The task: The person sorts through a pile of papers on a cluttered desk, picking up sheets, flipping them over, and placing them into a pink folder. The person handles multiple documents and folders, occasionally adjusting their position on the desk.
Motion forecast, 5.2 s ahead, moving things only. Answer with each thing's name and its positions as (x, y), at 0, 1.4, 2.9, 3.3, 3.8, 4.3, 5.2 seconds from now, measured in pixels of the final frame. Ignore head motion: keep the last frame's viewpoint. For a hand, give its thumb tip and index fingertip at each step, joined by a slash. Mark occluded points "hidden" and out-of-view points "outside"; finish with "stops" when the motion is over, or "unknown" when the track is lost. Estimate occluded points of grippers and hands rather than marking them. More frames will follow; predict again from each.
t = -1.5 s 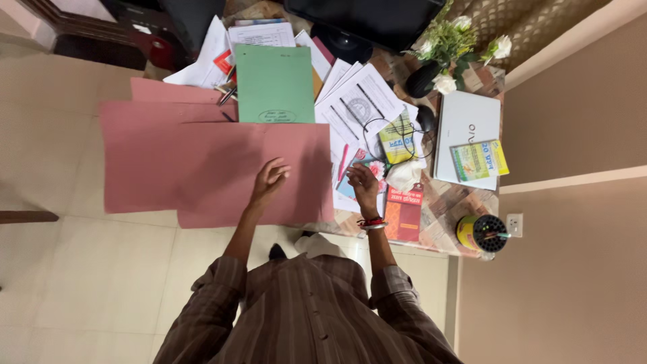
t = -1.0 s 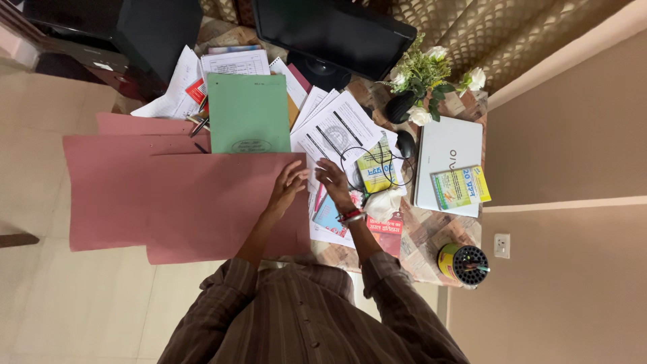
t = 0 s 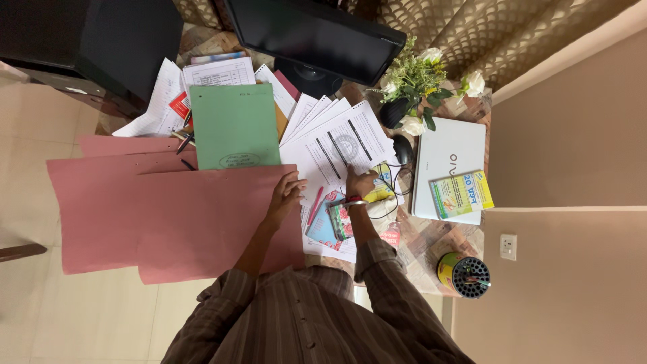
printed sheet with black bars: (344, 147) (331, 188) (276, 222) (251, 227) (227, 218) (213, 216) (265, 220)
left hand: (299, 186)/(298, 174) (295, 188)/(301, 179) (278, 198)/(281, 185) (263, 202)/(269, 202) (214, 197)/(229, 188) (208, 197)/(224, 182) (244, 216)/(248, 205)
right hand: (349, 162)/(372, 168) (376, 201)/(369, 194) (282, 199)/(277, 183) (266, 225)/(259, 199) (288, 212)/(303, 184) (264, 220)/(277, 194) (304, 212)/(306, 201)

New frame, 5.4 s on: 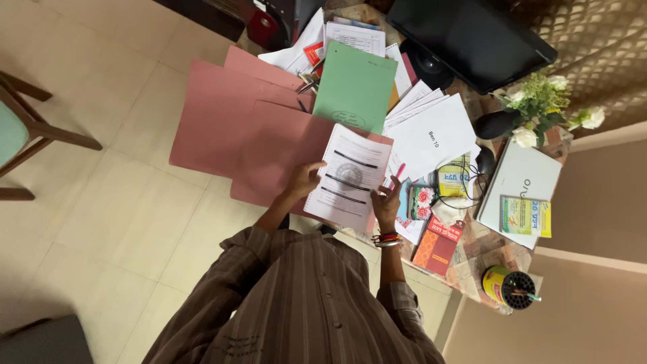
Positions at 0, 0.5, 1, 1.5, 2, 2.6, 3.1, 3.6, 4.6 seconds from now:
printed sheet with black bars: (350, 177) (339, 167) (337, 175) (337, 175) (336, 175) (331, 186) stops
white sheet printed Ben 10: (430, 139) (430, 139) (430, 139) (430, 139) (430, 139) (428, 129) (459, 151) (421, 169) (389, 136)
left hand: (318, 178)/(324, 165) (317, 171)/(317, 155) (311, 176)/(311, 167) (313, 191)/(312, 170) (326, 197)/(326, 173) (326, 198)/(329, 171) (332, 192)/(327, 167) (356, 156)/(357, 154) (364, 175)/(363, 141)
right hand: (375, 191)/(390, 178) (361, 184)/(363, 178) (358, 189)/(362, 181) (353, 192)/(357, 184) (383, 177)/(394, 171) (413, 155)/(412, 166) (443, 166)/(434, 172) (421, 181)/(417, 173) (377, 170)/(376, 154)

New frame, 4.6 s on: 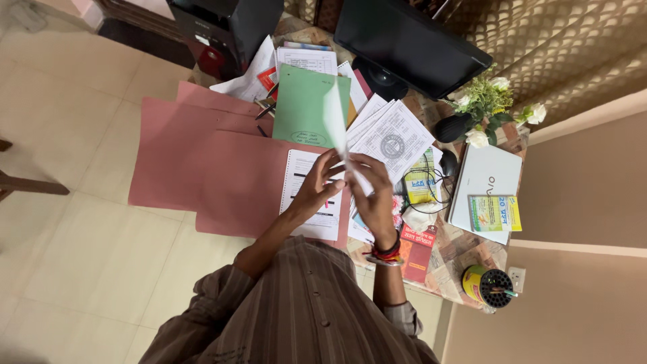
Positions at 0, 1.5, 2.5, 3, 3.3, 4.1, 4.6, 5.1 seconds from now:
white sheet printed Ben 10: (342, 142) (341, 169) (319, 149) (330, 190) (333, 186) (310, 193) stops
left hand: (339, 184)/(336, 152) (296, 136)/(296, 130) (334, 158)/(332, 159) (313, 173)/(302, 135) (316, 189)/(314, 174) (284, 201)/(282, 202) (284, 192)/(279, 191) (281, 194)/(278, 193)
right hand: (350, 178)/(348, 164) (371, 175)/(392, 153) (328, 173)/(336, 151) (376, 155)/(374, 146) (387, 155)/(387, 145) (335, 206)/(340, 206) stops

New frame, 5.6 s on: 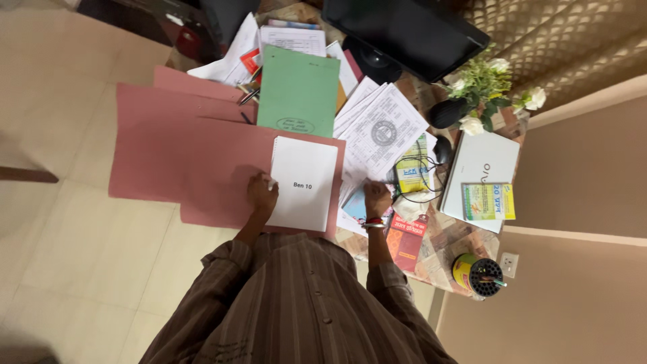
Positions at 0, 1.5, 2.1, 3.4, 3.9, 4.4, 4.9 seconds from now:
white sheet printed Ben 10: (302, 184) (309, 177) (362, 196) stops
printed table sheet with round seal: (383, 132) (421, 128) (401, 158) (299, 171) (300, 186) stops
left hand: (277, 184)/(270, 179) (318, 186)/(309, 155) (352, 163)/(343, 171) (277, 170)/(281, 170) (276, 183)/(278, 182) (283, 190)/(283, 181) (282, 190)/(278, 179)
right hand: (367, 179)/(372, 180) (410, 156)/(406, 155) (400, 184)/(397, 180) (343, 175)/(345, 171) (338, 195)/(337, 187) (333, 195)/(336, 184) (328, 190)/(332, 179)

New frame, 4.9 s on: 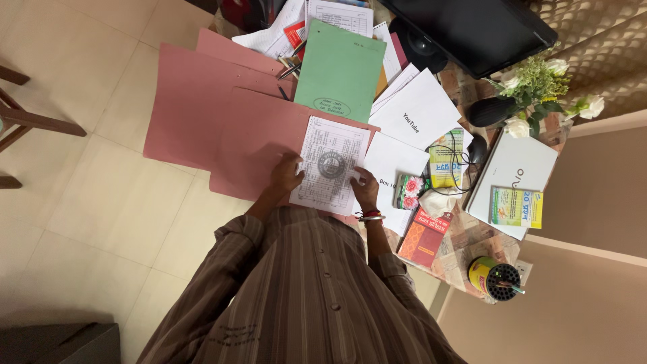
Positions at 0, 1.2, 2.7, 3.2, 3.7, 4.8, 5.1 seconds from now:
printed table sheet with round seal: (331, 165) (339, 158) (365, 179) (365, 179) (365, 179) hidden hidden
white sheet printed YouTube: (413, 118) (418, 113) (439, 123) (414, 133) (373, 145) (338, 165) (337, 163)
left hand: (304, 171)/(301, 159) (323, 174)/(325, 157) (375, 116)/(375, 113) (352, 118)/(355, 121) (324, 134)/(329, 129) (300, 166)/(306, 145) (299, 170)/(303, 148)
right hand: (351, 177)/(356, 166) (412, 140)/(434, 133) (445, 143)/(433, 143) (429, 146)/(427, 141) (394, 160)/(400, 144) (344, 180)/(360, 160) (344, 176)/(359, 157)

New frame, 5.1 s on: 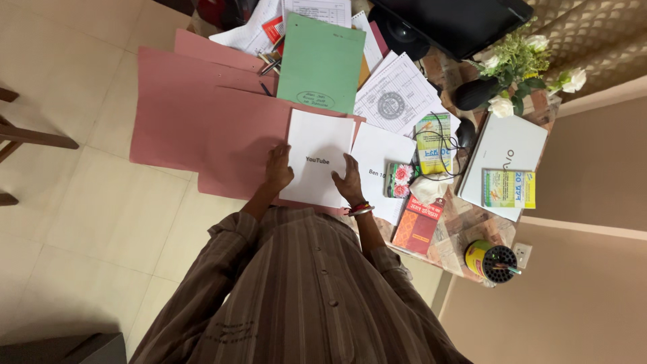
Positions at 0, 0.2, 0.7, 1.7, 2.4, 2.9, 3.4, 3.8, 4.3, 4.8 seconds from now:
white sheet printed Ben 10: (378, 173) (378, 173) (394, 166) (442, 140) (368, 130) (341, 147) (333, 158) (326, 160) stops
left hand: (287, 168)/(289, 145) (289, 169)/(288, 146) (302, 182)/(305, 157) (349, 143)/(340, 112) (332, 125)/(336, 128) (308, 123)/(313, 125) (302, 155)/(298, 155) (298, 158)/(294, 151) (293, 164)/(290, 159) (295, 169)/(288, 156)
right hand: (333, 171)/(345, 151) (344, 173)/(357, 157) (352, 180)/(376, 169) (409, 165)/(405, 157) (345, 153)/(339, 136) (376, 155)/(370, 147) (350, 166)/(352, 154) (350, 175)/(352, 166) (342, 171)/(350, 160) (337, 177)/(353, 167)

